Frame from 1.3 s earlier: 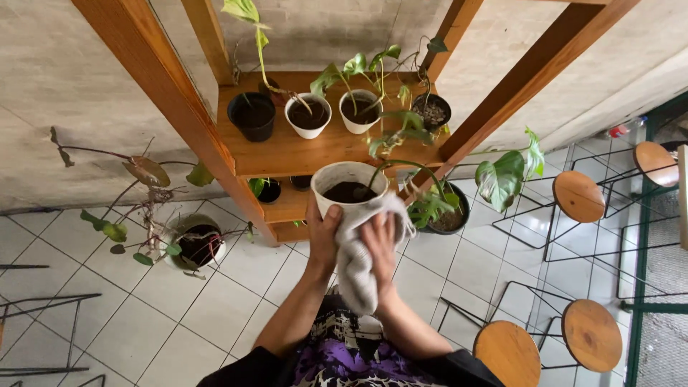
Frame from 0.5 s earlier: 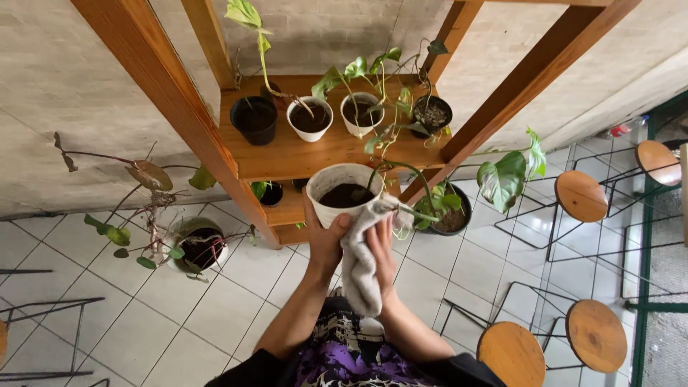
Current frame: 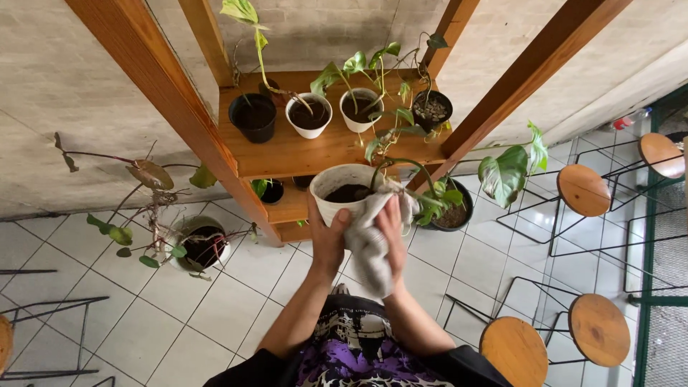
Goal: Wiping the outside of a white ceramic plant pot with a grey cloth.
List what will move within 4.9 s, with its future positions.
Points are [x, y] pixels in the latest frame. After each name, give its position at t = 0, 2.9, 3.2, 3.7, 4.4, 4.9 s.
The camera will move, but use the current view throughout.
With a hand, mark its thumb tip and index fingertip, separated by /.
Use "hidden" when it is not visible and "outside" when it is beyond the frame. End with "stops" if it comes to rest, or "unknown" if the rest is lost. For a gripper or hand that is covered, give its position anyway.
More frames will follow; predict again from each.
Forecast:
grey cloth: [371, 241] [357, 250] [358, 254] [362, 248] [372, 243] [370, 253]
left hand: [352, 210]/[318, 178] [340, 208]/[315, 179] [338, 209]/[320, 185] [343, 208]/[319, 178] [337, 203]/[318, 179] [341, 202]/[319, 175]
right hand: [368, 236]/[373, 207] [357, 246]/[351, 222] [349, 255]/[355, 226] [356, 264]/[363, 228] [356, 242]/[360, 213] [362, 239]/[359, 215]

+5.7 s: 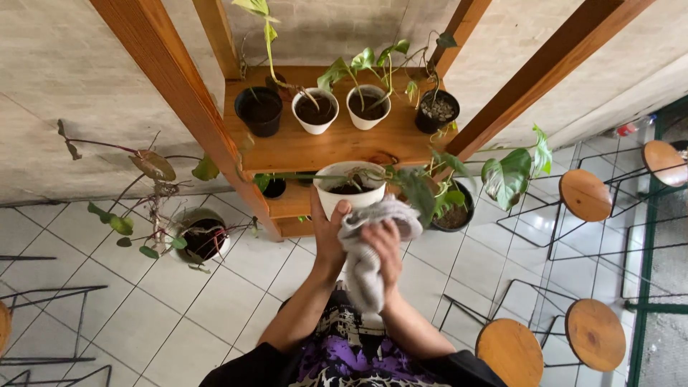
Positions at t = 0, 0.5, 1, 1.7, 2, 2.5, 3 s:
white ceramic pot with vine plant: [348, 189] [349, 195] [344, 189] [343, 185] [349, 182] [351, 173] [353, 171]
grey cloth: [365, 249] [388, 242] [369, 246] [372, 244] [367, 241] [382, 220] [391, 218]
left hand: [350, 202]/[321, 174] [356, 200]/[316, 178] [346, 203]/[309, 178] [341, 196]/[307, 176] [346, 195]/[317, 170] [354, 178]/[330, 156] [349, 175]/[326, 155]
right hand: [369, 248]/[371, 230] [373, 242]/[381, 219] [358, 234]/[362, 225] [366, 238]/[368, 223] [365, 249]/[361, 224] [373, 229]/[382, 190] [374, 222]/[396, 184]

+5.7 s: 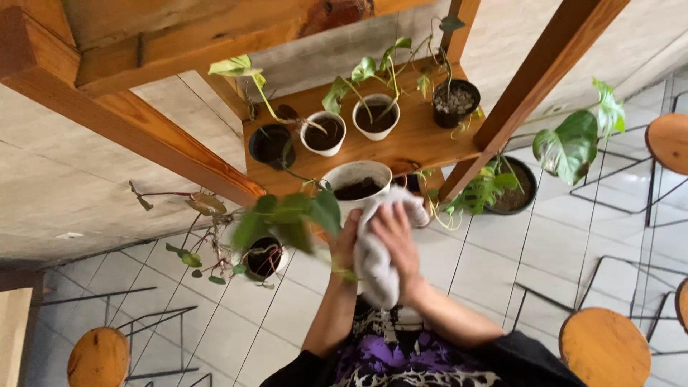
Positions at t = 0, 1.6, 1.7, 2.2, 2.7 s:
white ceramic pot with vine plant: [356, 190] [361, 201] [362, 202] [358, 207] [357, 207]
grey cloth: [376, 245] [380, 264] [394, 248] [400, 237] [382, 256]
left hand: [372, 209]/[343, 196] [366, 218]/[373, 225] [371, 221]/[365, 231] [374, 230]/[342, 196] [368, 227]/[326, 197]
right hand: [366, 250]/[373, 218] [375, 270]/[389, 232] [382, 242]/[395, 210] [404, 227]/[401, 201] [390, 240]/[396, 213]

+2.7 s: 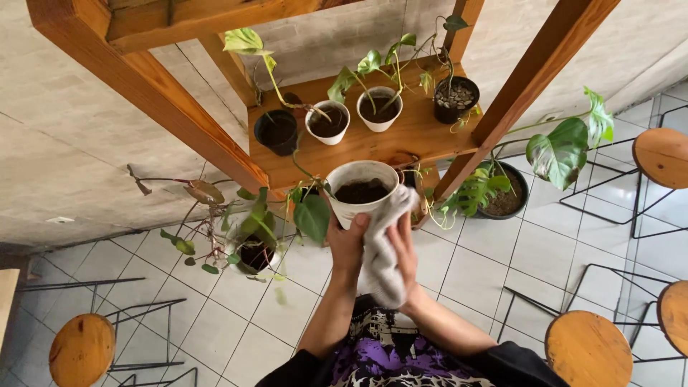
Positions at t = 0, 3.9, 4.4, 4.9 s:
grey cloth: [383, 245] [388, 255] [389, 248] [396, 238]
left hand: [370, 213]/[329, 185] [369, 226]/[342, 181] [361, 225]/[335, 182] [367, 226]/[335, 181]
right hand: [391, 229]/[398, 203] [401, 213]/[395, 204] [399, 220]/[404, 195] [390, 220]/[394, 181]

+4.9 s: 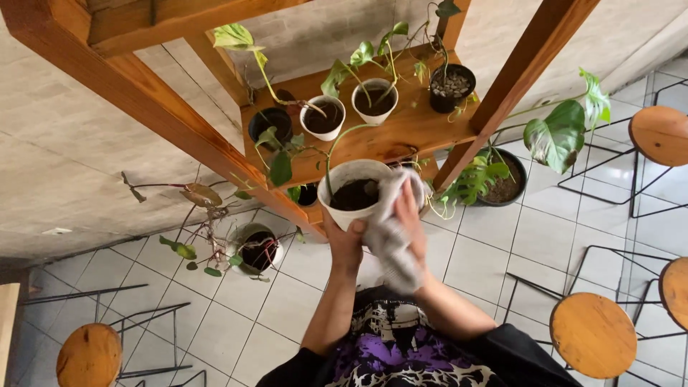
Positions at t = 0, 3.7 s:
right hand: [387, 216]/[389, 177] [374, 230]/[377, 202]

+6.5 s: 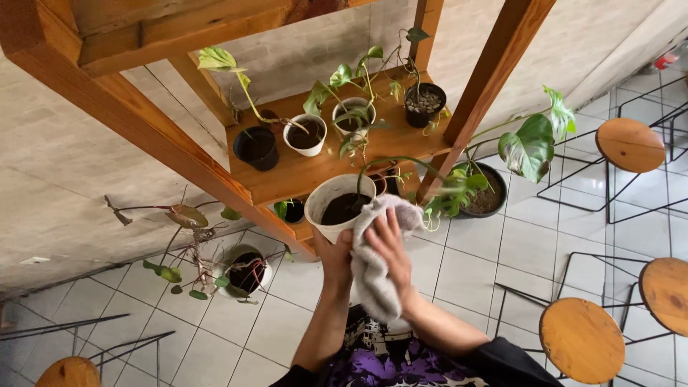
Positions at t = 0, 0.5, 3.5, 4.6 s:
grey cloth: [373, 256] [385, 237] [366, 255] [395, 225]
left hand: [362, 234]/[318, 204] [349, 229]/[326, 204] [343, 223]/[323, 201] [355, 219]/[326, 202]
right hand: [365, 252]/[370, 225] [372, 230]/[374, 222] [355, 259]/[358, 228] [371, 233]/[371, 212]

